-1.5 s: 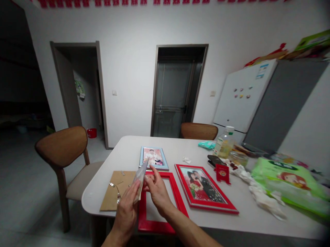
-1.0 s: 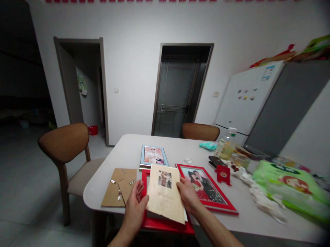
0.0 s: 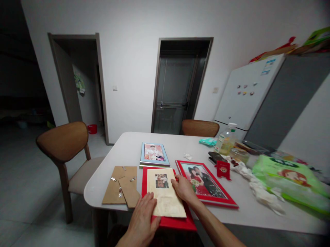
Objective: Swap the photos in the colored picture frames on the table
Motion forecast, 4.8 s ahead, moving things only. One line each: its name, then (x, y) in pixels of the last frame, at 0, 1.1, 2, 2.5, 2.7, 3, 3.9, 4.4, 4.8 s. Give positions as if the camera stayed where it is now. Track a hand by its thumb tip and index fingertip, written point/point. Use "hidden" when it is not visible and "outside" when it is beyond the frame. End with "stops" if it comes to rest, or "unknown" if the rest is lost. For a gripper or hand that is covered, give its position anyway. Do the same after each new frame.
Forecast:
brown backing board with stand: (121, 185) (121, 185) (121, 185) (121, 187) (121, 187) (121, 187) (133, 177) (162, 192) (161, 193)
left hand: (156, 218)/(157, 201) (158, 208)/(159, 194) (150, 197)/(151, 185) (130, 189)/(131, 180) (126, 197)/(123, 183) (126, 196)/(124, 184) (128, 195)/(129, 173) (161, 217)/(156, 190) (161, 219)/(156, 195)
right hand: (173, 179)/(172, 178) (168, 181)/(172, 181) (164, 182)/(165, 179) (145, 182)/(147, 185) (147, 181)/(149, 184) (127, 201)/(131, 191) (147, 187)/(142, 179) (176, 204)/(168, 196) (171, 209)/(165, 201)

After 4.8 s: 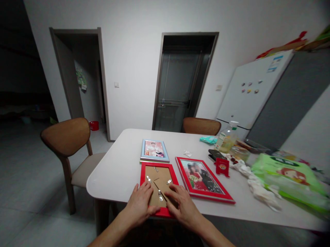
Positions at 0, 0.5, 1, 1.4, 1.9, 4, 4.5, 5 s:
purple wedding photo with cream paper backing: hidden hidden hidden hidden hidden (174, 163) (201, 171) (201, 173)
red picture frame: (161, 187) (161, 187) (161, 187) (161, 187) (161, 187) (174, 166) (202, 173) (202, 174)
left hand: (159, 210)/(155, 188) (160, 222)/(155, 193) (159, 224)/(154, 192) (160, 224)/(155, 191) (158, 226)/(158, 190) (165, 172)/(155, 160) (188, 191)/(187, 176) (187, 193)/(184, 177)
right hand: (169, 201)/(164, 194) (159, 206)/(155, 203) (169, 191)/(164, 185) (173, 185)/(172, 187) (151, 181)/(149, 184) (182, 172)/(178, 166) (214, 174)/(210, 167) (213, 172)/(209, 167)

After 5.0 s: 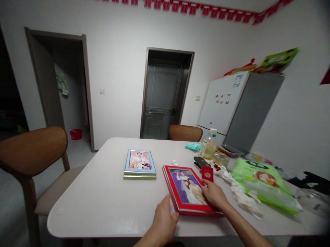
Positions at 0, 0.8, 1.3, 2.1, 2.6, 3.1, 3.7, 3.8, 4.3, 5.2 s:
light blue picture frame: (140, 161) (139, 171) (155, 183) (144, 209) (143, 211) (142, 211) (142, 211) (142, 211) (141, 210) (144, 212)
brown backing board with stand: hidden hidden (149, 189) (140, 211) (138, 214) (137, 213) (136, 213) (136, 212) (134, 212) (138, 211)
pink wedding photo with cream paper backing: (140, 161) (139, 170) hidden hidden hidden hidden hidden hidden hidden hidden
left hand: (174, 214)/(171, 193) (134, 180)/(136, 179) (142, 211)/(145, 192) outside/(156, 234) outside/(135, 235) outside/(135, 234) outside/(134, 238) outside/(135, 235) outside/(135, 223) (129, 234)/(126, 207)
right hand: (199, 184)/(195, 178) (139, 188)/(135, 181) (162, 176)/(157, 170) (160, 202)/(158, 188) (157, 201)/(155, 199) (148, 224)/(139, 219) (139, 226)/(138, 225) (136, 218)/(135, 216) (129, 200)/(129, 199) (148, 213)/(145, 201)

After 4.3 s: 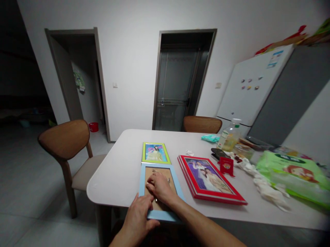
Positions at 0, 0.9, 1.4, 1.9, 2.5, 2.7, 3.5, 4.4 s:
brown backing board with stand: (159, 187) (165, 185) (133, 182) (128, 184) (118, 181) stops
pink wedding photo with cream paper backing: hidden hidden (162, 190) (154, 185) (142, 178) (134, 186) (138, 187) (164, 189)
left hand: (156, 224)/(156, 200) (152, 207)/(148, 187) (124, 184)/(122, 177) (127, 186)/(125, 175) (135, 184)/(133, 169) (122, 188)/(119, 178) (144, 214)/(146, 189) (148, 205)/(147, 188)
right hand: (149, 182)/(149, 181) (167, 193)/(164, 183) (173, 184)/(172, 174) unknown

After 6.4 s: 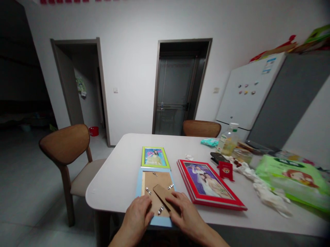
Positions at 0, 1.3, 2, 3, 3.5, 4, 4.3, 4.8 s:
light blue picture frame: (159, 195) (156, 193) (157, 193) (156, 194) (158, 196) (159, 170) (180, 170) (208, 177)
brown backing board with stand: (158, 193) (153, 189) (153, 192) (150, 190) (153, 193) (171, 165) hidden hidden
pink wedding photo with cream paper backing: hidden hidden hidden hidden hidden hidden (180, 168) (208, 176)
left hand: (150, 212)/(155, 204) (152, 226)/(151, 213) (153, 229)/(150, 216) (153, 227)/(152, 206) (157, 238)/(157, 211) (160, 194)/(159, 188) (178, 180)/(164, 164) (196, 196)/(196, 184)
right hand: (174, 212)/(164, 199) (159, 221)/(153, 213) (167, 190)/(165, 188) (151, 174)/(151, 176) (153, 171)/(153, 174) (173, 179)/(169, 179) (190, 177)/(187, 168) (224, 176)/(216, 170)

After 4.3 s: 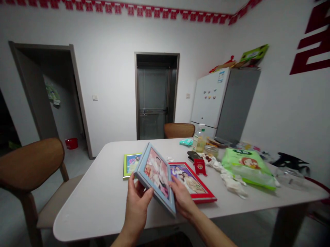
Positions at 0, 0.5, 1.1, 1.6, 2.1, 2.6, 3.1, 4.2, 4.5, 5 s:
light blue picture frame: (156, 176) (184, 178) stops
pink wedding photo with cream paper backing: (157, 174) (184, 176) stops
lime green picture frame: (132, 165) (132, 165) (134, 171) (134, 199) (122, 188) (124, 196) (128, 198) (131, 197) stops
left hand: (153, 188)/(140, 173) (174, 199)/(173, 187) (143, 195)/(138, 183) (136, 226)/(140, 215) (122, 205)/(110, 189) (116, 218)/(108, 202) (119, 228)/(116, 209) (122, 231)/(125, 204) stops
right hand: (167, 181)/(165, 173) (197, 174)/(191, 169) (152, 189)/(148, 180) (153, 189)/(152, 180) (131, 205)/(131, 184) (138, 211)/(130, 198) (142, 209)/(134, 203) (124, 197)/(123, 196) (127, 191)/(126, 191) (146, 186)/(144, 188)

